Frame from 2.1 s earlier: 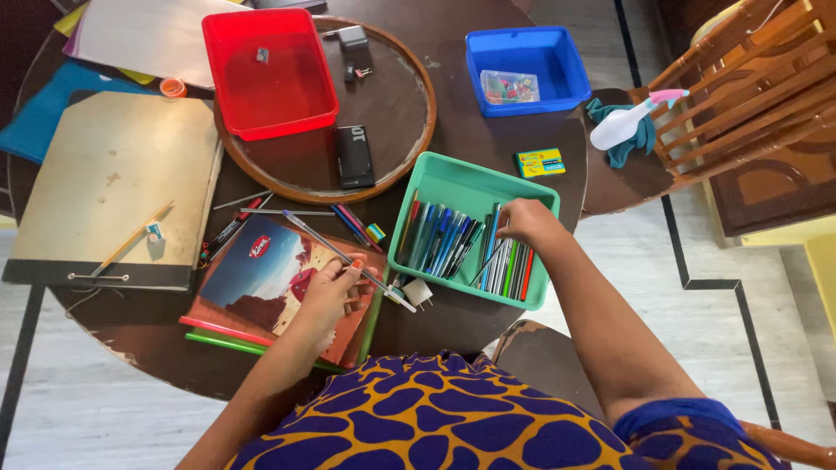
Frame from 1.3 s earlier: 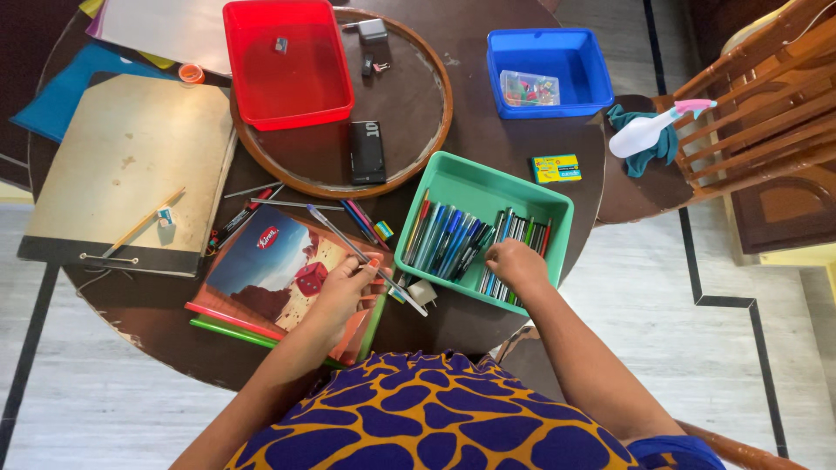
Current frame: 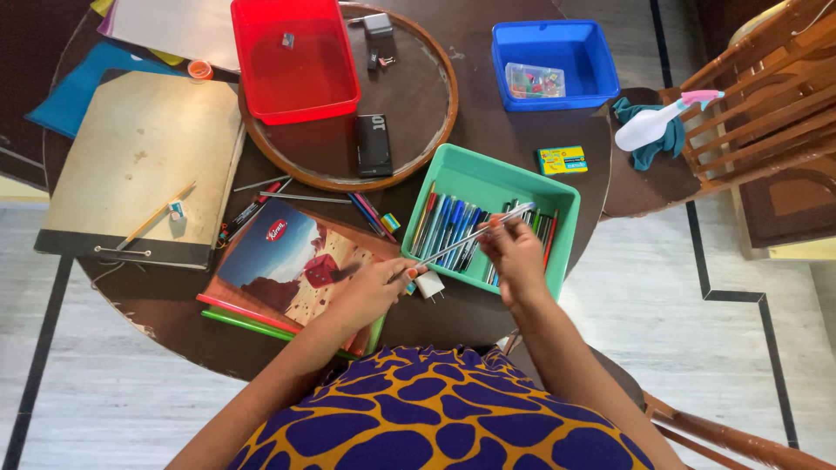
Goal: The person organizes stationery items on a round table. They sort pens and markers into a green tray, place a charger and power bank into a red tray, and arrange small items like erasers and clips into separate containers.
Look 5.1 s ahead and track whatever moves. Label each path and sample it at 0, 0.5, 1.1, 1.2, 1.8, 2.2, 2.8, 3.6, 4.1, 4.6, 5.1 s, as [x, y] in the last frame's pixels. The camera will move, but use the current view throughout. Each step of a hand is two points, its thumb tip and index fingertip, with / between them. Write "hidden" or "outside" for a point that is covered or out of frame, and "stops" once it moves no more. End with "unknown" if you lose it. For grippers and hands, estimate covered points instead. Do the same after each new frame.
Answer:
long clear plastic ruler: [468, 239] [493, 186] [483, 188] [495, 191] stops
yellow pencil: [157, 215] [157, 215] [157, 215] [157, 215] [157, 215] [157, 215] [178, 207] [226, 206] [228, 200] [297, 248] [383, 264]
white eraser with blue sleeve: [176, 209] [176, 209] [176, 209] [176, 209] [176, 209] [176, 209] [182, 212] hidden hidden [274, 241] [323, 253]
left hand: [408, 279]/[420, 274] [342, 275]/[347, 267] [340, 284]/[344, 275] [342, 286]/[346, 277] [291, 261]/[296, 255] [225, 246]/[223, 234] [190, 221]/[171, 205] [216, 209]/[207, 199] [212, 204]/[204, 198] [262, 254]/[273, 246] [318, 267]/[321, 267]
right hand: [497, 224]/[494, 223] [525, 190]/[522, 191] [526, 185]/[518, 187] [521, 188]/[515, 189] [383, 262]/[374, 258] [309, 300]/[314, 288] [294, 304]/[296, 283] [296, 319]/[301, 285] [302, 322]/[303, 287] [301, 267]/[314, 256] [416, 255]/[412, 256]

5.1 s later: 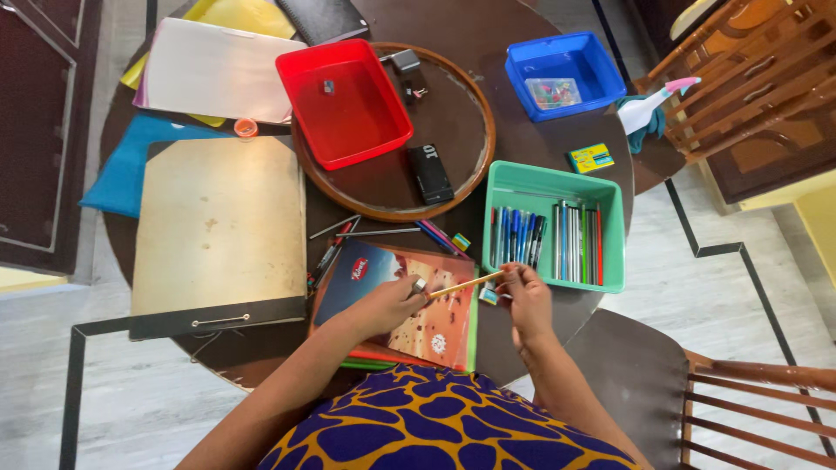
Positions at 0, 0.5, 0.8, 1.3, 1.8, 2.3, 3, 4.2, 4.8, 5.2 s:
yellow pencil: [466, 283] [587, 243] [576, 236] [566, 243] stops
white eraser with blue sleeve: [419, 285] [440, 283] [467, 282] [509, 277] [514, 309] [442, 299] stops
left hand: [424, 299]/[421, 298] [451, 294]/[449, 294] [478, 294]/[473, 295] [526, 284]/[514, 282] [526, 319]/[509, 314] [448, 309]/[441, 291] [278, 315]/[252, 308] [189, 304]/[191, 306] [302, 285]/[283, 255] [324, 299]/[319, 267]
right hand: [510, 270]/[503, 271] [609, 244]/[605, 238] [585, 250]/[580, 239] [561, 272]/[559, 270] [522, 313]/[518, 304] [511, 338]/[501, 328] [471, 342]/[464, 330] [398, 345]/[396, 330] [405, 342]/[405, 324] [407, 361]/[404, 336]

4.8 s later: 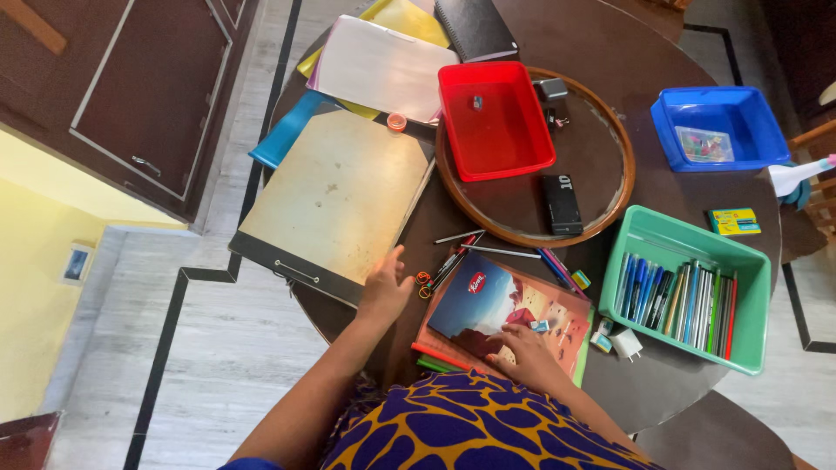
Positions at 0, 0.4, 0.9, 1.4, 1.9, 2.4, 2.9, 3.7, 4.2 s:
orange and red rubber bands: [425, 285] [425, 282] [438, 282] [453, 281] [515, 309] [582, 340] [650, 331] hidden hidden
blue plastic tray: [720, 128] [720, 128] [720, 128] [720, 128] [720, 128] [720, 128] [720, 128] [720, 128] [708, 149]
clear compartment box of clips and pins: [704, 145] [704, 145] [704, 145] [704, 145] [704, 145] [704, 145] [704, 145] [704, 145] [681, 168]
left hand: [411, 281]/[399, 248] [425, 298]/[426, 266] [417, 289]/[422, 289] [455, 285]/[459, 283] [531, 342]/[537, 337] [571, 333]/[581, 334] [640, 325]/[644, 322] [650, 317]/[655, 310] [657, 331]/[659, 326]
right hand: [493, 359]/[493, 340] [493, 378]/[492, 352] [491, 372]/[492, 355] [506, 328]/[495, 328] [533, 316]/[514, 315] [567, 316]/[554, 319] [635, 311]/[621, 314] [692, 180]/[681, 192] [647, 188]/[640, 187]

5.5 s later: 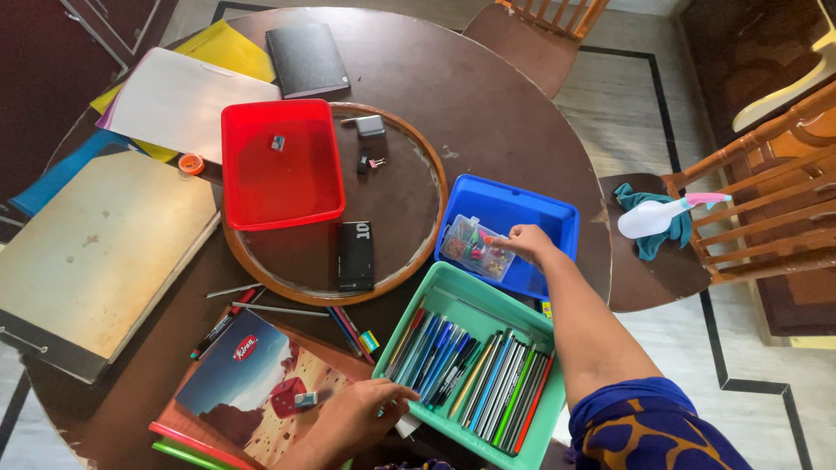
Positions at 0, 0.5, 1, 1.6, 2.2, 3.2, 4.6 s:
clear compartment box of clips and pins: [477, 248] [474, 247] [500, 244] [300, 373] [231, 397] [238, 405] [265, 403]
left hand: [405, 406]/[416, 398] [404, 391]/[411, 382] [404, 356]/[408, 339] [217, 330]/[311, 301] [142, 334]/[275, 336] [163, 331]/[276, 343] [237, 325]/[286, 339]
right hand: [490, 244]/[519, 248] [488, 251]/[497, 253] [534, 245]/[528, 253] [351, 372]/[345, 386] [285, 405]/[313, 392] [278, 405]/[310, 411] [221, 361]/[210, 354]

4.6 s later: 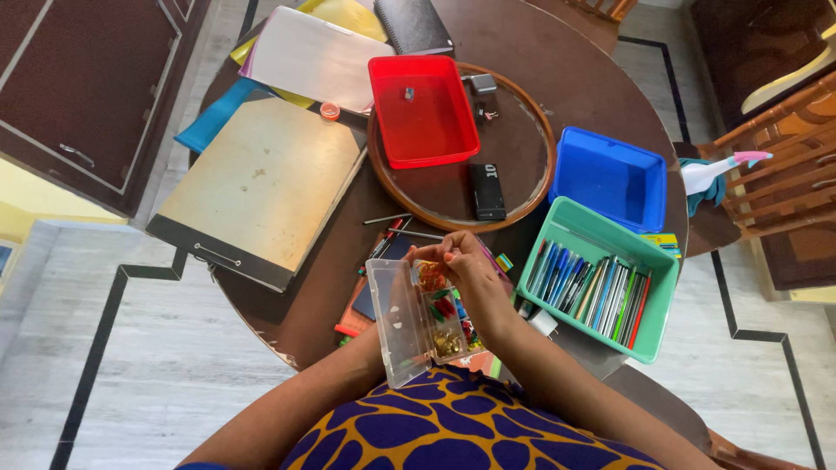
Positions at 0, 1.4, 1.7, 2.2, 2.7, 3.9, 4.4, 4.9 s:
clear compartment box of clips and pins: [444, 309] [443, 312] [442, 310] [443, 297] [448, 281] [482, 302] [494, 302] [522, 302]
left hand: [410, 249]/[445, 264] [407, 251]/[454, 273] [408, 250]/[450, 270] [398, 250]/[454, 260] [430, 260]/[441, 255] [471, 276]/[462, 267] [482, 281]/[476, 259] [508, 291]/[500, 266]
right hand: [453, 258]/[441, 254] [433, 279]/[417, 256] [431, 286]/[421, 270] [464, 256]/[459, 236] [482, 295]/[481, 277] [506, 305]/[502, 283] [522, 301]/[513, 281] [539, 294]/[534, 271]

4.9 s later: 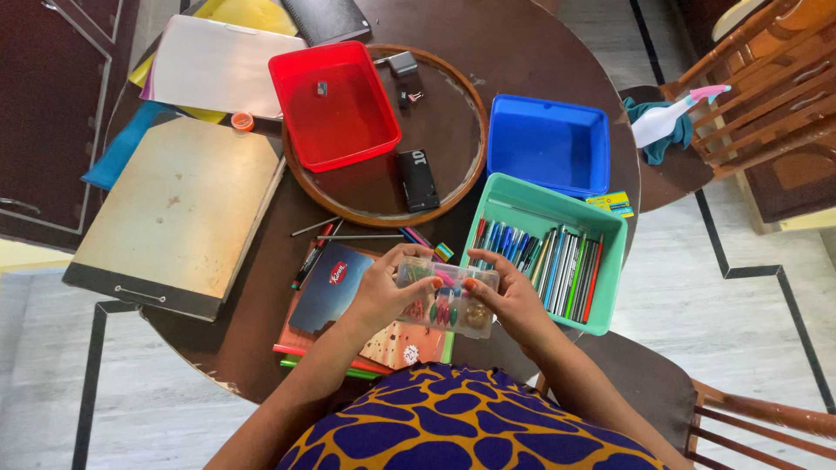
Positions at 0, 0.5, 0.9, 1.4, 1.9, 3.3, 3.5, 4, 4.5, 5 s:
clear compartment box of clips and pins: [444, 296] [479, 289] [517, 219] [517, 148] [498, 145] [509, 134] stops
bunch of red and black pens and grey pencils: [316, 249] [316, 249] [316, 249] [316, 249] [316, 249] [316, 249] [316, 249] [312, 240] [324, 224] [325, 236]
left hand: [436, 284]/[429, 259] [472, 273]/[460, 258] [478, 238]/[446, 205] [450, 276]/[441, 259] [447, 274]/[437, 259] [353, 311]/[344, 286] [334, 309]/[327, 283] [309, 262]/[299, 231] [336, 237]/[317, 213] [319, 244]/[316, 234]
right hand: [468, 283]/[468, 257] [500, 278]/[497, 264] [550, 210]/[543, 207] [531, 154]/[538, 147] [504, 162]/[514, 160] [394, 312]/[395, 286] [397, 317]/[392, 294] [396, 321]/[397, 295] [390, 323]/[393, 296] [389, 323]/[394, 295]

